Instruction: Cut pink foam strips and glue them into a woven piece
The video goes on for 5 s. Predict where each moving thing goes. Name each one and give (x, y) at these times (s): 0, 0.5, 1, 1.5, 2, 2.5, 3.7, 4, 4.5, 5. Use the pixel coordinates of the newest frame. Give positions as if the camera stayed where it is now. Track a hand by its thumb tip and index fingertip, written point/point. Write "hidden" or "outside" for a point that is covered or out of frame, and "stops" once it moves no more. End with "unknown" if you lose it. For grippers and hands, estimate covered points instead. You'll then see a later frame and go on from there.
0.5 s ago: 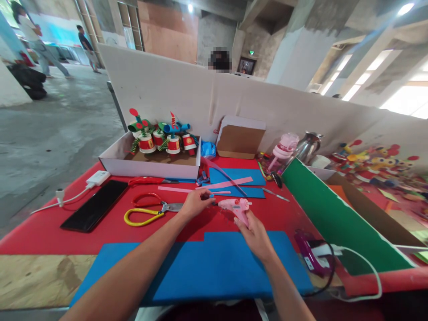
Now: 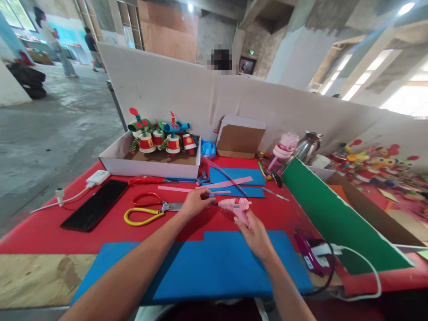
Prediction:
pink hot glue gun: (237, 208) (237, 207) (236, 207) (237, 207) (239, 206) (272, 207) stops
right hand: (236, 216)/(234, 208) (236, 216)/(234, 206) (236, 216)/(234, 206) (235, 216)/(233, 207) (238, 215)/(235, 207) (268, 213)/(270, 216) (219, 193)/(217, 198) (219, 195)/(218, 200) (217, 198)/(218, 203) (226, 190)/(225, 197)

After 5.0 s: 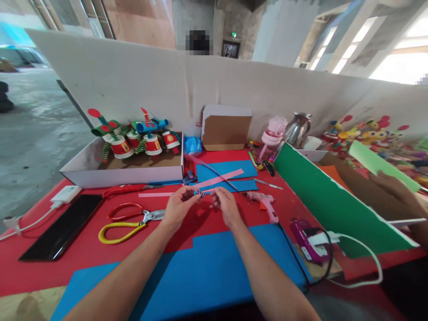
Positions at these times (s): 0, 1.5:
right hand: (213, 188)/(212, 196) (204, 193)/(203, 193)

